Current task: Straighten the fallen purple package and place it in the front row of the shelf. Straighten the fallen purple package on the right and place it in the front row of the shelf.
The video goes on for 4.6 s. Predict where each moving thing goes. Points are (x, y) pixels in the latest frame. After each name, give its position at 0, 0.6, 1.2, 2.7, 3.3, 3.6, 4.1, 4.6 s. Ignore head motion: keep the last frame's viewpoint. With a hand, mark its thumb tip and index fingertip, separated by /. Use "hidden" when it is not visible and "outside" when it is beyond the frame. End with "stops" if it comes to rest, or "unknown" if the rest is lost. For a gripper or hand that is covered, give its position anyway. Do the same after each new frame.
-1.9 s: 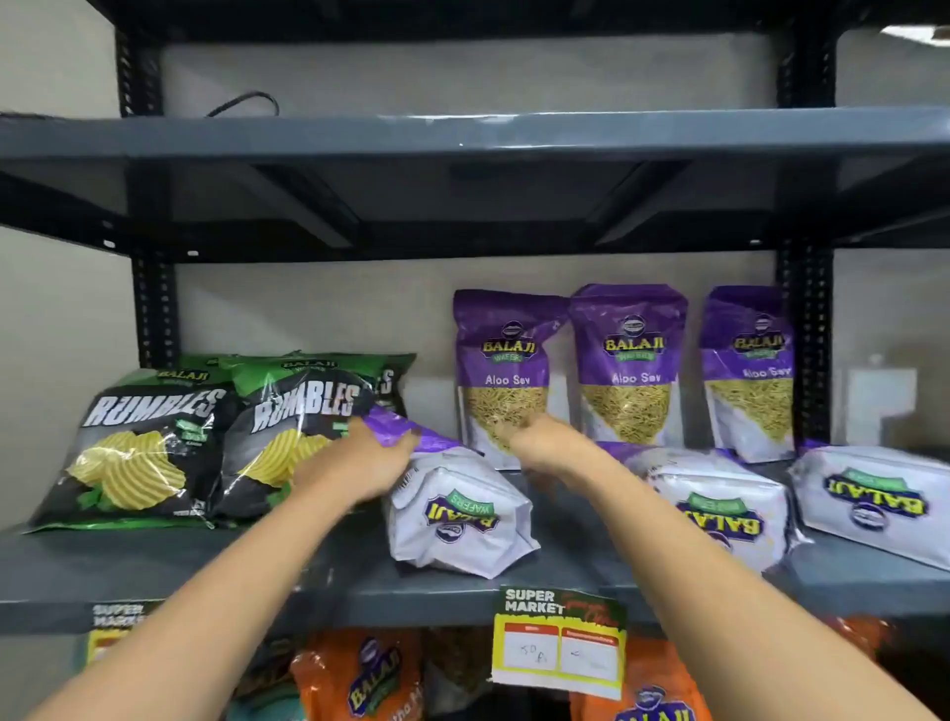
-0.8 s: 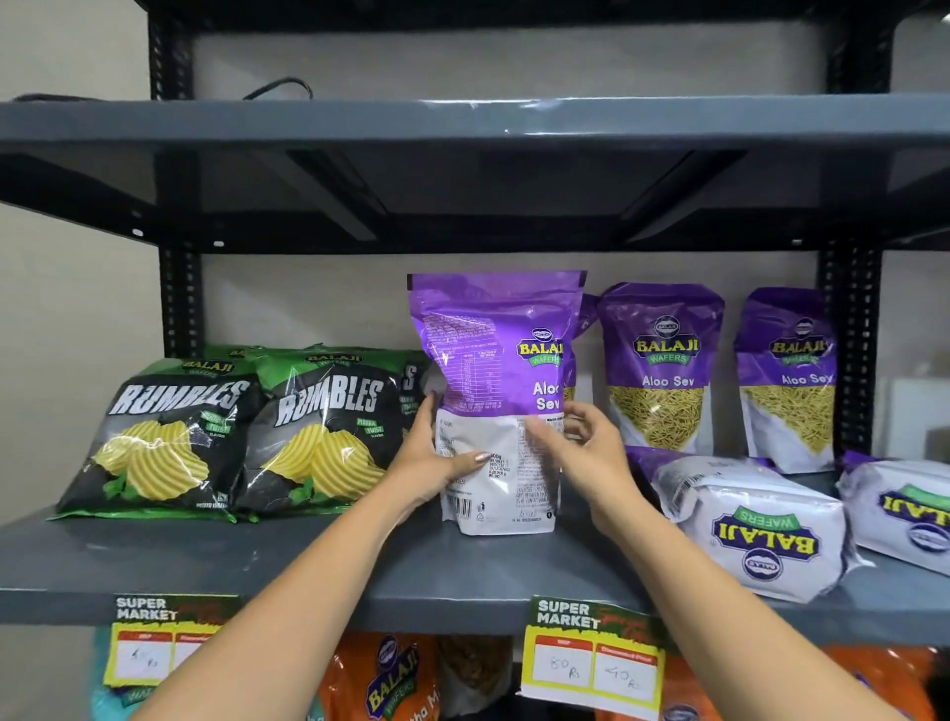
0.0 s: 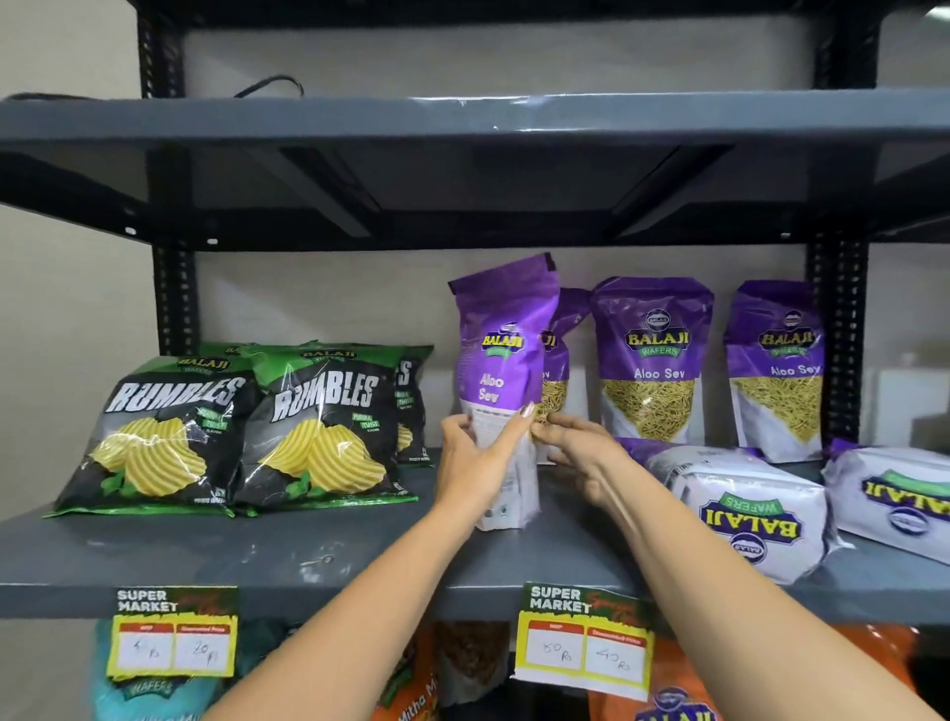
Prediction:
purple Aloo Sev pouch: (503, 389) (497, 393) (499, 392) (465, 402) stops
purple Aloo Sev pouch: (738, 511) (738, 511) (738, 511) (741, 509) (689, 412) (681, 390) stops
left hand: (533, 410)/(484, 424) (476, 413)/(476, 412) (492, 458)/(457, 419) (685, 436)/(634, 459) (685, 445)/(610, 383) (681, 457)/(593, 364) (725, 469)/(685, 427) (750, 415)/(661, 429)
right hand: (529, 430)/(536, 419) (504, 439)/(518, 408) (539, 310)/(540, 331) (741, 450)/(781, 500) (706, 409)/(742, 379) (706, 422)/(743, 386) (760, 386)/(742, 410) (710, 426)/(715, 432)

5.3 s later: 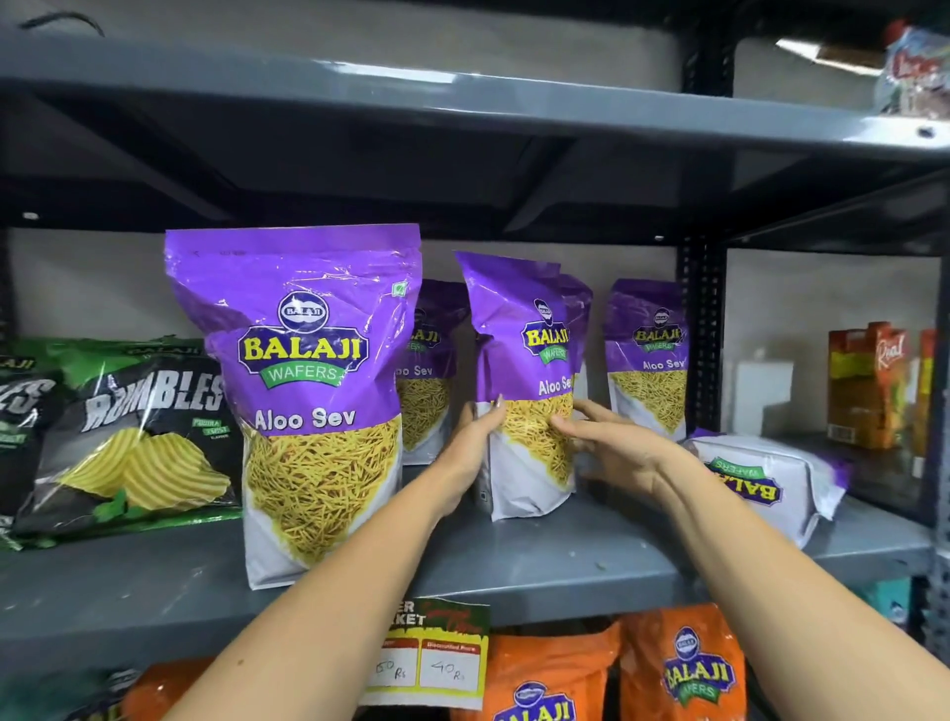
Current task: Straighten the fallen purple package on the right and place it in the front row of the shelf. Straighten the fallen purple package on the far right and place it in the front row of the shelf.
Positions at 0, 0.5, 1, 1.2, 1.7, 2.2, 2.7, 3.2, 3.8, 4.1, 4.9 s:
purple Aloo Sev pouch: (769, 482) (769, 482) (769, 482) (769, 482) (769, 482) (761, 486) (774, 449) (716, 376) (699, 373) stops
left hand: (508, 404)/(501, 401) (479, 385)/(469, 408) (554, 429)/(479, 401) (557, 434)/(481, 404) (627, 463)/(506, 391) (690, 402)/(656, 430) (732, 431)/(691, 429) (723, 458)/(615, 375) (787, 481)/(706, 426) (780, 429)/(671, 417) (713, 399)/(650, 407)
right hand: (543, 428)/(547, 403) (552, 432)/(556, 415) (553, 452)/(548, 429) (560, 458)/(561, 430) (713, 389)/(719, 390) (797, 440)/(829, 467) (805, 438)/(815, 419) (748, 443)/(779, 380) (773, 418)/(740, 419) (724, 424)/(712, 414) (714, 451)/(722, 406)

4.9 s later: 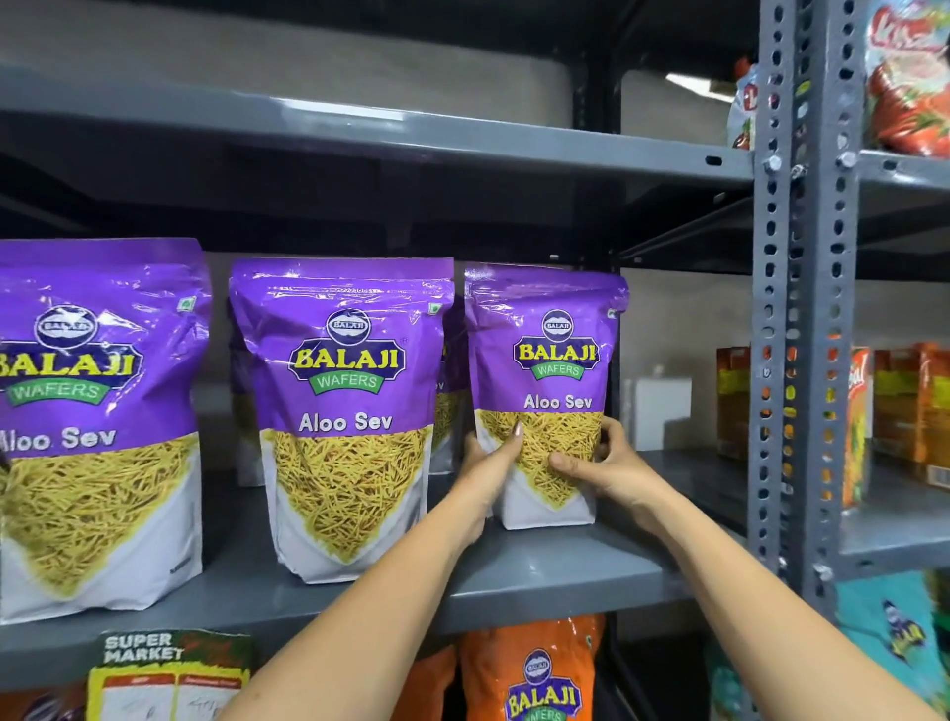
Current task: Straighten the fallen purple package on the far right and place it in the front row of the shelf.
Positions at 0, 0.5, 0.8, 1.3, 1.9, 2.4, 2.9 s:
purple Aloo Sev pouch: (543, 395) (552, 398) (564, 406) stops
left hand: (541, 417)/(505, 424) (552, 458)/(493, 431) (564, 466)/(500, 437) (322, 451)/(262, 430) (350, 460)/(295, 437) (57, 484)/(9, 396) (43, 492)/(58, 464)
right hand: (547, 469)/(575, 423) (554, 497)/(579, 438) (568, 506)/(591, 440) (480, 475)/(498, 435) (356, 523)/(416, 442) (260, 493)/(275, 449) (97, 531)/(152, 471)

